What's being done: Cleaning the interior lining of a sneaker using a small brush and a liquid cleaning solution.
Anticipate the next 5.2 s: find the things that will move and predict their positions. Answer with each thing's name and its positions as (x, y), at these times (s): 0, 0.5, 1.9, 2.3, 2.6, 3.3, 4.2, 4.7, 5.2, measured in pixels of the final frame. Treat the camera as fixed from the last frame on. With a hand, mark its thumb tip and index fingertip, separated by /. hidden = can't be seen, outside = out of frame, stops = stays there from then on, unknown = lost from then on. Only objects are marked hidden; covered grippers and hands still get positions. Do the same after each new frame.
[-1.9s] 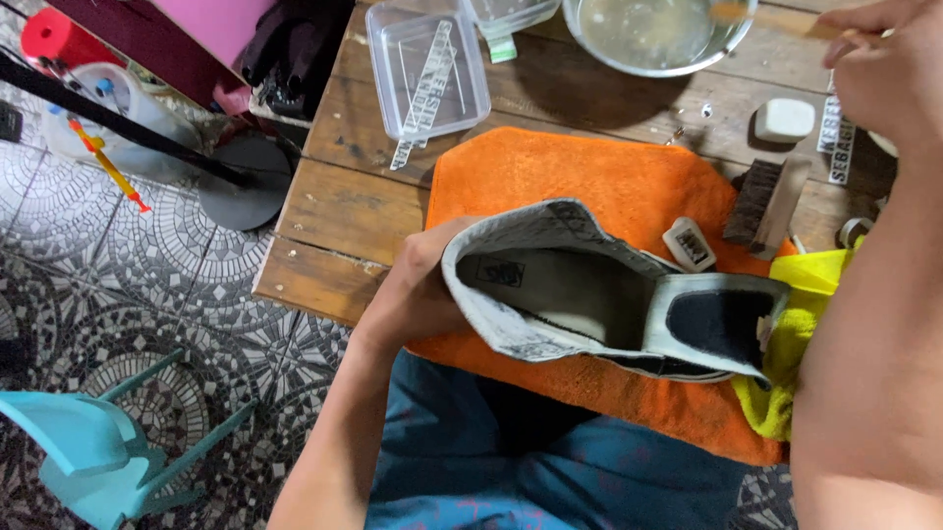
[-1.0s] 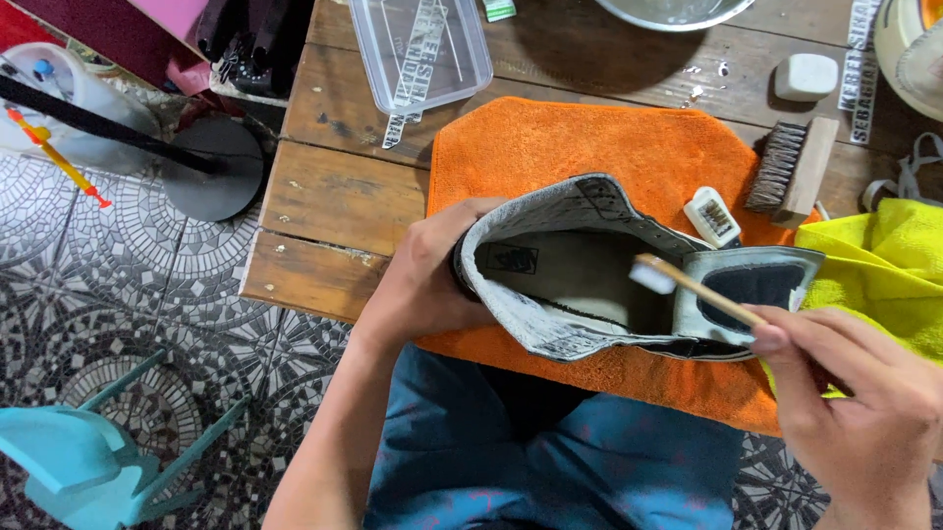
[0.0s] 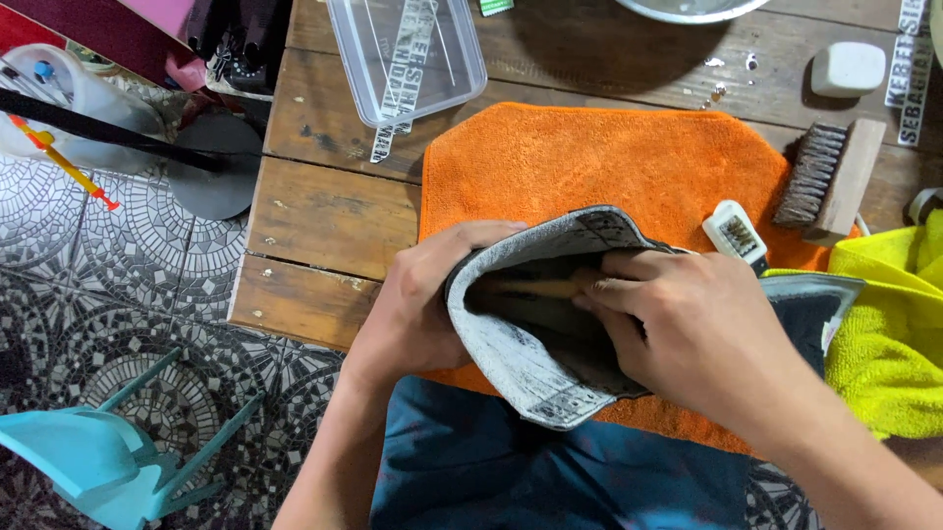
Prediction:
black and grey high-top sneaker: (582, 324) (580, 326) (576, 329) (579, 330) (580, 332) (579, 320) (572, 350) (571, 368) (572, 350)
wooden toothbrush: (563, 289) (566, 300) (555, 295) (560, 307) (557, 304) (559, 277) (558, 314) (554, 329) (553, 296)
left hand: (504, 294)/(518, 243) (501, 295)/(518, 240) (504, 302)/(519, 243) (505, 303)/(520, 245) (507, 311)/(516, 245) (503, 301)/(518, 249) (511, 312)/(520, 268) (514, 328)/(520, 274) (512, 308)/(517, 269)
right hand: (591, 298)/(581, 302) (598, 308)/(586, 308) (593, 319)/(567, 315) (598, 324)/(575, 328) (594, 316)/(584, 319) (599, 309)/(590, 319) (610, 350)/(595, 358) (594, 353)/(572, 342) (597, 338)/(585, 340)

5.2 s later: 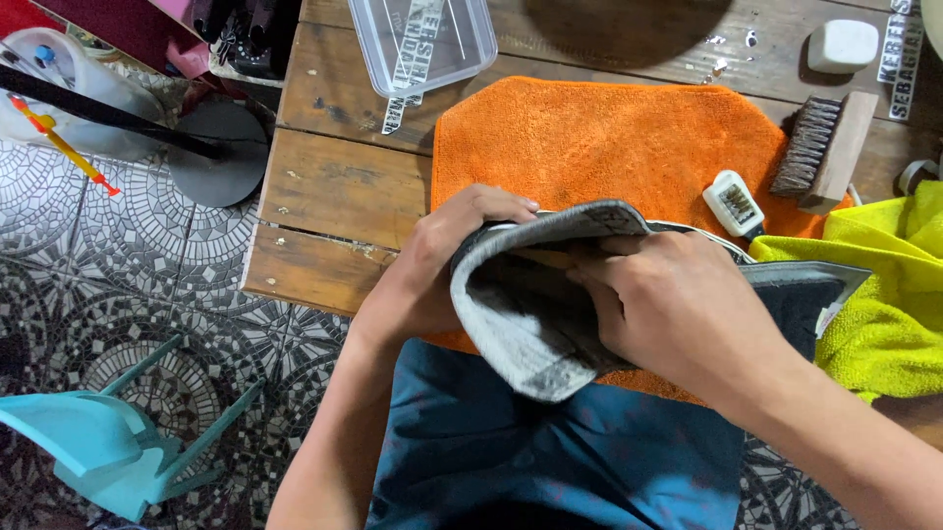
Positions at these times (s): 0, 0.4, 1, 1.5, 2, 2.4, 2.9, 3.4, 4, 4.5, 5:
black and grey high-top sneaker: (582, 302) (575, 306) (577, 304) (579, 290) (579, 299) (584, 281) (594, 289) (596, 283) (593, 285) (612, 279) (626, 281)
wooden toothbrush: (560, 261) (558, 280) (557, 272) (558, 254) (563, 276) (565, 244) (576, 261) (590, 265) (587, 267) (613, 260) (623, 282)
left hand: (524, 263)/(529, 226) (520, 262)/(526, 227) (517, 255)/(525, 221) (520, 257)/(525, 220) (521, 258)/(529, 218) (512, 263)/(524, 209) (510, 267)/(526, 211) (511, 262)/(528, 212) (503, 258)/(526, 212) (506, 259)/(525, 217) (513, 271)/(526, 218)
right hand: (603, 298)/(591, 303) (594, 306)/(583, 308) (586, 293)/(586, 299) (584, 273)/(585, 280) (590, 286)/(584, 295) (601, 279)/(582, 279) (613, 282)/(591, 278) (618, 282)/(632, 304) (613, 284)/(614, 303) (647, 283)/(641, 295) (660, 305)/(649, 321)

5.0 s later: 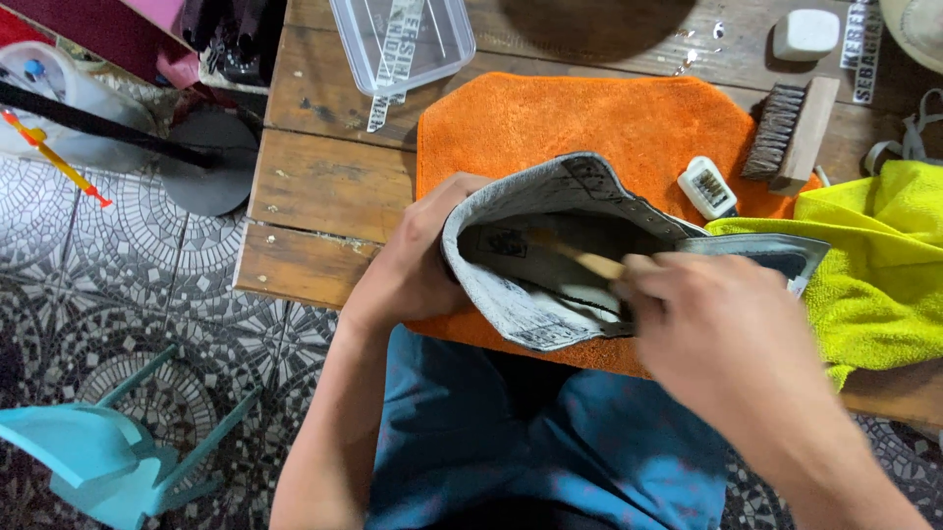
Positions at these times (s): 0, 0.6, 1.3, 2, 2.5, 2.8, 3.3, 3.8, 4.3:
black and grey high-top sneaker: (604, 262) (610, 317) (604, 367) (612, 347) (596, 346) (609, 342) (591, 345) (605, 342) (606, 341)
wooden toothbrush: (604, 266) (639, 314) (589, 328) (619, 301) (570, 336) (615, 302) (574, 330) (610, 310) (621, 303)
left hand: (496, 256)/(507, 204) (506, 351)/(490, 300) (542, 406)/(499, 340) (545, 401)/(501, 331) (536, 394)/(500, 334) (543, 394)/(502, 331) (533, 390)/(503, 329) (537, 391)/(502, 329) (541, 391)/(500, 328)
right hand: (639, 286)/(629, 303) (673, 353)/(677, 350) (577, 332)/(629, 318) (614, 307)/(683, 301) (593, 332)/(646, 319) (603, 314)/(677, 308) (574, 331)/(628, 316) (599, 310)/(682, 321) (623, 306)/(684, 311)

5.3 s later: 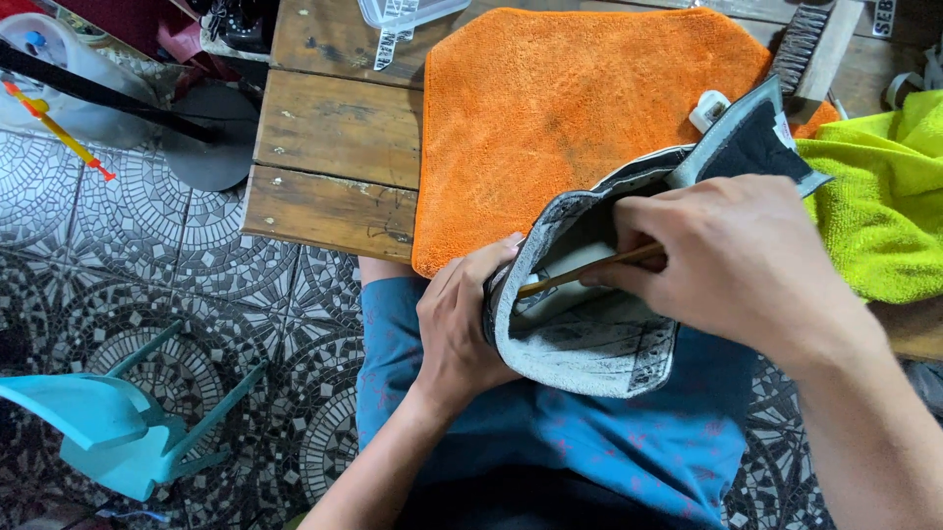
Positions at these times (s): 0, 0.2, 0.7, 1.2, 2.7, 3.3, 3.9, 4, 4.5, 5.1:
black and grey high-top sneaker: (604, 258) (599, 262) (608, 247) (616, 251) (588, 202) (589, 200) (602, 207) (594, 200) (609, 201) (594, 201)
wooden toothbrush: (592, 268) (584, 265) (578, 295) (591, 290) (578, 202) (574, 203) (604, 201) (585, 196) (610, 195) (569, 207)
left hand: (552, 321)/(513, 253) (550, 319)/(514, 252) (548, 316)/(512, 251) (549, 309)/(513, 244) (526, 227)/(505, 154) (517, 233)/(506, 156) (518, 235)/(507, 157) (517, 237)/(505, 159) (526, 238)/(506, 160) (517, 235)/(508, 164)
right hand: (586, 269)/(642, 253) (577, 266)/(628, 249) (616, 301)/(610, 289) (625, 294)/(647, 290) (597, 200)/(625, 202) (617, 200)/(618, 213) (638, 195)/(637, 206) (628, 204)/(623, 211) (634, 196)/(654, 204) (611, 207)/(604, 206)

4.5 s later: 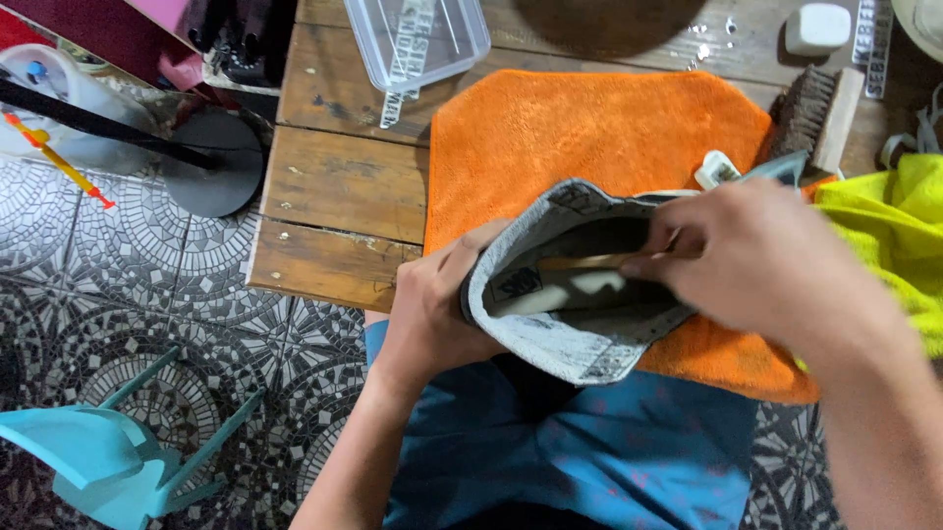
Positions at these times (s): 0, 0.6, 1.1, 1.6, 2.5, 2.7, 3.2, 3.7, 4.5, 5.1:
black and grey high-top sneaker: (611, 272) (597, 270) (596, 273) (581, 271) (604, 276) stops
wooden toothbrush: (611, 261) (572, 272) (585, 265) (564, 264) (592, 260) (600, 255) (617, 259) (642, 261) (664, 283) (617, 263)
right hand: (635, 264)/(654, 271) (613, 276)/(605, 271) (601, 272)/(607, 282) (581, 274)/(610, 280) (623, 261)/(652, 268) (640, 261)/(646, 272) (649, 267)/(654, 279) (659, 273)/(684, 286) (698, 304)/(663, 265) (646, 268)/(659, 298)

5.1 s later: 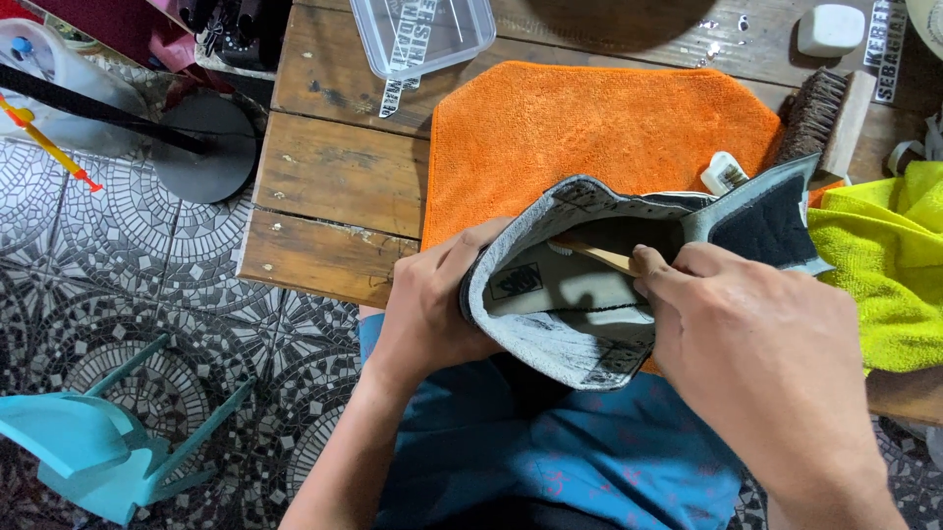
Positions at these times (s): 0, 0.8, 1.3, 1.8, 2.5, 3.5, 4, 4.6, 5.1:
wooden toothbrush: (622, 264) (629, 255) (652, 242) (614, 276) (680, 247) (652, 276) (654, 278) (611, 282) (619, 271)
right hand: (652, 269)/(663, 301) (649, 259)/(679, 299) (663, 250)/(694, 284) (642, 278)/(661, 300) (705, 253)/(722, 267) (685, 283)/(703, 322) (682, 286)/(692, 313) (636, 289)/(654, 303) (636, 275)/(669, 297)

